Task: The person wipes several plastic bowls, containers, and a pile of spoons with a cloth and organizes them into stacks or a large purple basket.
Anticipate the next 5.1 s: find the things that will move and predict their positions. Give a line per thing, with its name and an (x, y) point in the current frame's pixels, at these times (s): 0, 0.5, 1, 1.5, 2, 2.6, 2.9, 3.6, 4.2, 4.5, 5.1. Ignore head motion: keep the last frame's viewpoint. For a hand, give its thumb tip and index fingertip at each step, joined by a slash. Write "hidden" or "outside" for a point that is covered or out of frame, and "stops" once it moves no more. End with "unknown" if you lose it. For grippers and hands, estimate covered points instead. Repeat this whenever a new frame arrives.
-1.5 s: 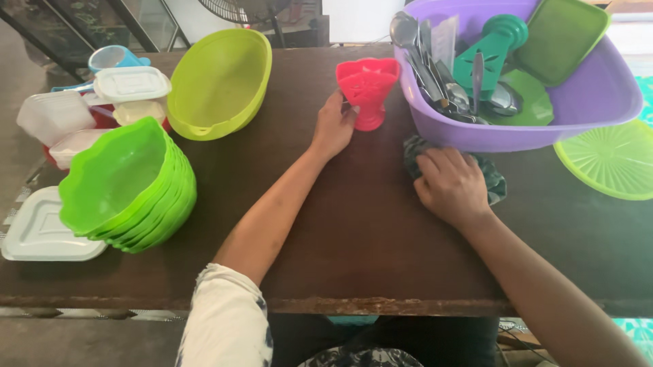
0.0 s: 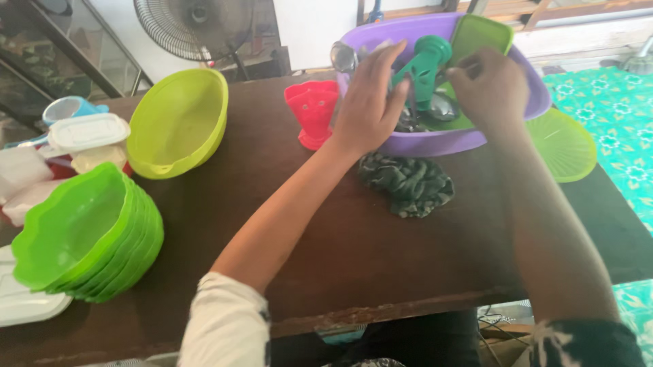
teal green plastic cutlery holder: (422, 69) (426, 59) (431, 55) (437, 55) (395, 74) (298, 169) (303, 184) (306, 173) (282, 166) (292, 169) (297, 165)
dark patterned cloth: (408, 183) (408, 183) (408, 183) (408, 183) (408, 183) (378, 200) (344, 164) (345, 175) (323, 211) (326, 195) (328, 199)
left hand: (404, 85)/(398, 46) (407, 55)/(392, 42) (413, 63)/(395, 58) (421, 71)/(404, 46) (380, 104)/(364, 44) (299, 192)/(276, 150) (300, 203)/(291, 157) (313, 211)/(281, 145) (294, 192)/(277, 152) (301, 199)/(285, 157) (306, 193)/(290, 154)
right hand: (455, 67)/(465, 64) (420, 101)/(438, 82) (425, 77)/(443, 74) (456, 49)/(486, 28) (449, 90)/(483, 55) (382, 209)/(369, 176) (335, 163)/(331, 144) (342, 174)/(332, 166) (318, 196)/(307, 167) (319, 181)/(316, 146) (324, 163)/(318, 144)

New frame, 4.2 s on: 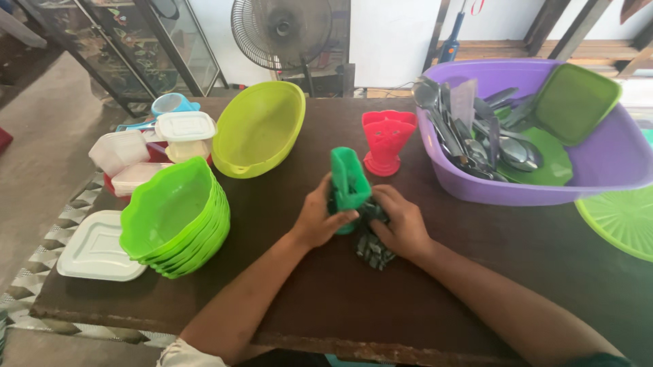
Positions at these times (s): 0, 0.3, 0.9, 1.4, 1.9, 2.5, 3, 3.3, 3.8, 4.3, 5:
teal green plastic cutlery holder: (348, 187) (357, 191) (361, 187) (357, 185) (367, 190) (351, 185) (365, 196) (344, 175) (343, 173) stops
dark patterned cloth: (373, 234) (379, 220) (381, 223) (379, 218) (379, 219) (372, 222) (375, 236) (370, 217) (363, 215) (381, 206) (376, 196)
left hand: (357, 214)/(344, 172) (363, 222)/(351, 178) (368, 216)/(356, 176) (364, 213)/(351, 176) (371, 221)/(357, 178) (363, 213)/(352, 173) (371, 228)/(356, 179) (354, 201)/(336, 169) (341, 185)/(335, 173) (350, 186)/(328, 165) (347, 186)/(330, 168)
right hand: (376, 220)/(372, 192) (379, 206)/(383, 173) (389, 191)/(386, 172) (382, 214)/(384, 175) (383, 202)/(383, 170) (383, 214)/(379, 182) (381, 209)/(378, 176) (381, 214)/(381, 185) (378, 216)/(363, 192) (396, 203)/(384, 178) (390, 196)/(378, 167)

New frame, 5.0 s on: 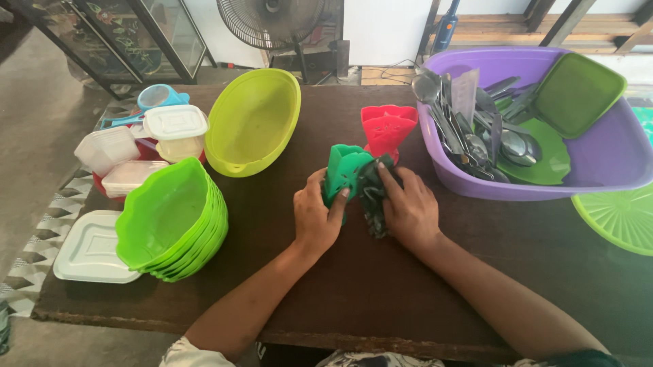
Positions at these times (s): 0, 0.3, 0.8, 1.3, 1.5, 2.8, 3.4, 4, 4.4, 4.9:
teal green plastic cutlery holder: (346, 174) (346, 175) (345, 175) (365, 186) (347, 180) (348, 213) (364, 225) (323, 155) (330, 137) (333, 134)
dark patterned cloth: (374, 195) (373, 195) (362, 202) (370, 222) (371, 214) (384, 206) (380, 203) (406, 199) stops
left hand: (346, 190)/(329, 171) (346, 189)/(329, 170) (342, 189)/(325, 169) (352, 198)/(351, 180) (351, 207)/(346, 173) (337, 199)/(353, 191) (364, 244)/(354, 184) (320, 157)/(298, 137) (325, 139)/(309, 121) (322, 141)/(314, 121)
right hand: (389, 198)/(378, 170) (387, 202)/(375, 172) (375, 209)/(371, 173) (365, 226)/(367, 197) (372, 217)/(370, 190) (388, 206)/(392, 190) (371, 218)/(376, 197) (399, 207)/(381, 184) (393, 207)/(378, 185) (391, 206)/(377, 183)

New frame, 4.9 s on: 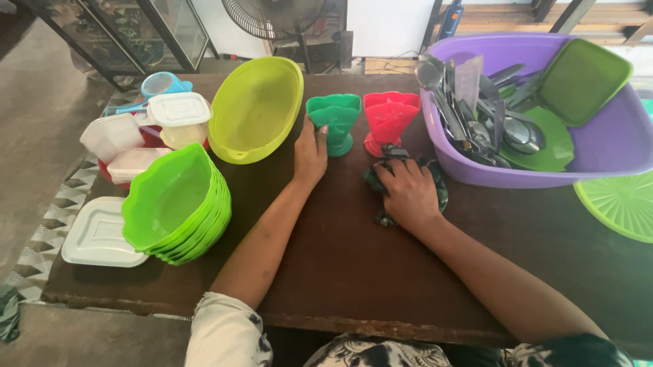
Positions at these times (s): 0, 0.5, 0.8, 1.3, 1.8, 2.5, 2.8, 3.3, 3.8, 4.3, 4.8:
dark patterned cloth: (405, 183) (406, 186) (410, 195) stops
bunch of metal spoons: (458, 114) (458, 114) (458, 114) (458, 114) (456, 109) (455, 113) (458, 112) (459, 113) (476, 114) (486, 115) (475, 122)
left hand: (323, 127)/(315, 107) (357, 168)/(345, 138) (397, 176)/(396, 152) (416, 178)/(413, 156) (451, 149)/(456, 101) (446, 134)/(453, 112) (443, 137)/(452, 115) (447, 122)/(454, 109) (466, 109)/(467, 111) (480, 104)/(485, 107) (462, 110)/(475, 115)
right hand: (392, 191)/(378, 168) (383, 213)/(385, 174) (497, 125)/(513, 119) (466, 134)/(491, 109) (462, 155)/(471, 131) (460, 150)/(468, 122) (460, 151)/(465, 129) (465, 146)/(473, 138) (493, 148)/(492, 141) (500, 149)/(498, 140) (497, 150)/(490, 134)

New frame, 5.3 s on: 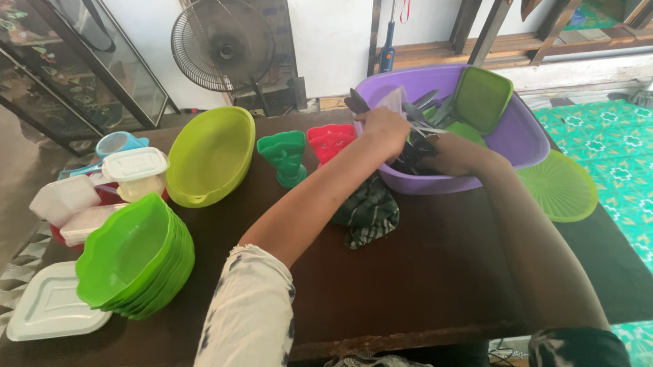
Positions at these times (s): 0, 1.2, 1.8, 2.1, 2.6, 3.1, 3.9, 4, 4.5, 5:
dark patterned cloth: (369, 213) (369, 213) (369, 213) (369, 213) (369, 213) (369, 213) (362, 209) (361, 208) (367, 208) (326, 219)
bunch of metal spoons: (402, 138) (408, 132) (388, 149) (324, 223) (299, 259) (309, 249) stops
metal spoon: hidden hidden hidden hidden hidden hidden (319, 223) (318, 223) (307, 208) (304, 219)
left hand: (382, 155)/(388, 139) (397, 122)/(399, 119) (375, 134)/(381, 127) (312, 214)/(316, 207) (284, 262)/(288, 242) (277, 250)/(294, 217) (309, 243)/(311, 238) (308, 240)/(310, 235) (291, 216)/(291, 210) (308, 232)/(306, 227)
right hand: (422, 164)/(416, 149) (436, 153)/(432, 143) (414, 168)/(419, 157) (352, 242)/(364, 222) (323, 274)/(309, 245) (347, 269)/(327, 234) (364, 227)/(372, 203) (365, 225)/(371, 206) (365, 228)/(385, 219) (334, 227)/(323, 200)

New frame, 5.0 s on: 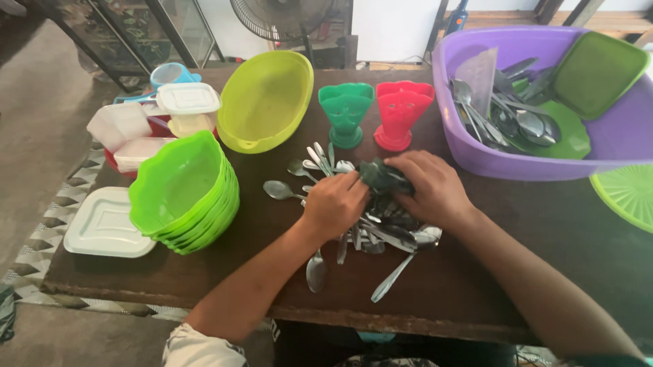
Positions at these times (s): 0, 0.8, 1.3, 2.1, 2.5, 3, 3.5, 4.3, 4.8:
dark patterned cloth: (386, 181) (409, 161) (392, 169) (394, 166) (385, 170) (401, 179) (397, 177) (412, 169) (407, 183)
metal spoon: (363, 177) (348, 148) (367, 174) (367, 170) (360, 171) (368, 171) (370, 173) (340, 134) (381, 168)
left hand: (366, 192)/(365, 186) (339, 161)/(337, 160) (368, 187)/(367, 179) (361, 183)/(361, 178) (366, 190)/(362, 186) (367, 192)/(371, 182) (365, 183)/(364, 179) (328, 156)/(328, 151) (377, 190)/(379, 184)
right hand: (395, 191)/(390, 159) (414, 170)/(421, 147) (398, 180)/(399, 156) (402, 182)/(398, 159) (397, 191)/(386, 152) (391, 190)/(385, 166) (399, 181)/(390, 159) (414, 155)/(421, 139) (400, 172)/(402, 145)

